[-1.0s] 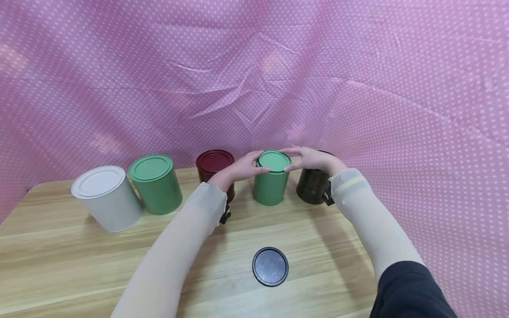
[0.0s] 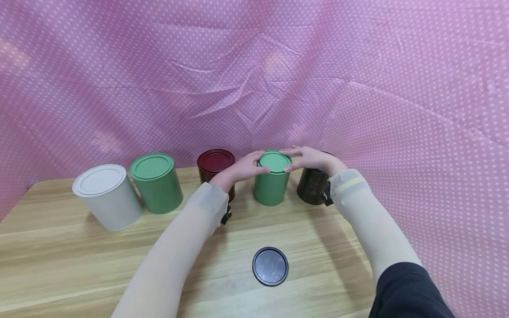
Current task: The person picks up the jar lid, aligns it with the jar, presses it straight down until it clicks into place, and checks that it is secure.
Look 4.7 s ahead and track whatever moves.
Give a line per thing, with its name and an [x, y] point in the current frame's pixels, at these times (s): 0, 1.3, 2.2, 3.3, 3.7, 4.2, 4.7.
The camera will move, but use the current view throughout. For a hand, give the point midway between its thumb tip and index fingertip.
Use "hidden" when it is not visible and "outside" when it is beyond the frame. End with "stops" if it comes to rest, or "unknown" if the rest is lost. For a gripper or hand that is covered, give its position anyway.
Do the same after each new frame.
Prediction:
left hand: [264, 160] [265, 160] [265, 161] [269, 164] [270, 175] [266, 194] [262, 220]
right hand: [278, 160] [278, 161] [280, 159] [281, 165] [286, 174] [286, 190] [283, 215]

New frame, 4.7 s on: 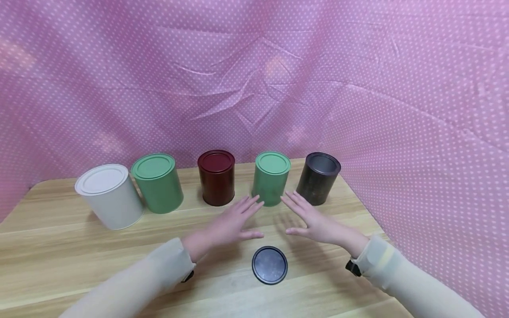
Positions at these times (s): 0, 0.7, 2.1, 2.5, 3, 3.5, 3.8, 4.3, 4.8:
dark metallic jar lid: [270, 265] [270, 265] [270, 265] [270, 265] [269, 263] [268, 262] [268, 258] [269, 252] [270, 240]
left hand: [260, 218] [259, 244] [255, 258] [255, 259] [256, 260] [256, 259] [256, 256] [257, 249] [259, 236]
right hand: [281, 214] [276, 242] [275, 259] [274, 260] [274, 261] [273, 259] [274, 256] [274, 249] [274, 237]

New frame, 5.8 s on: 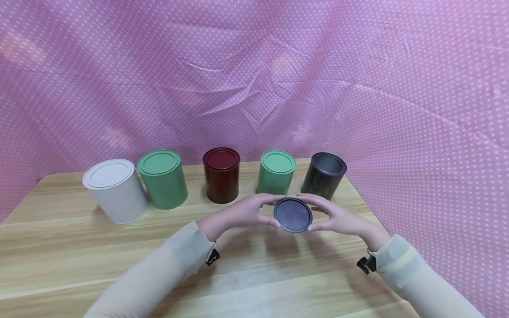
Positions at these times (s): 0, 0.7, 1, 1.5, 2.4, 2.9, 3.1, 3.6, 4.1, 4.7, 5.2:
dark metallic jar lid: [293, 215] [310, 200] [316, 190] [329, 172] [338, 156] [335, 155] [333, 157] [332, 161] stops
left hand: [280, 210] [296, 195] [305, 186] [313, 168] [323, 153] [320, 153] [319, 154] [318, 156] [316, 158] stops
right hand: [299, 212] [314, 198] [321, 189] [334, 172] [342, 156] [339, 155] [337, 157] [335, 160] stops

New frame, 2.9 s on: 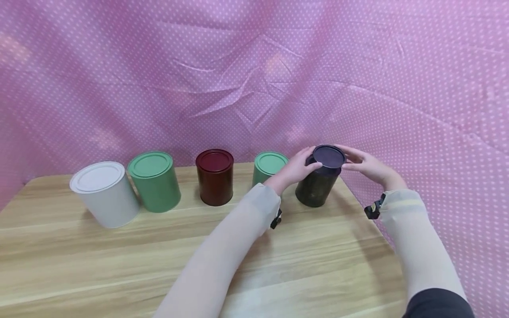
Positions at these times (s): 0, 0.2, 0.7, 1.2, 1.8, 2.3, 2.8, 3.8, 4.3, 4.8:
dark metallic jar lid: [329, 156] [327, 158] [326, 162] [324, 163] stops
left hand: [314, 154] [314, 155] [312, 158] [311, 160] stops

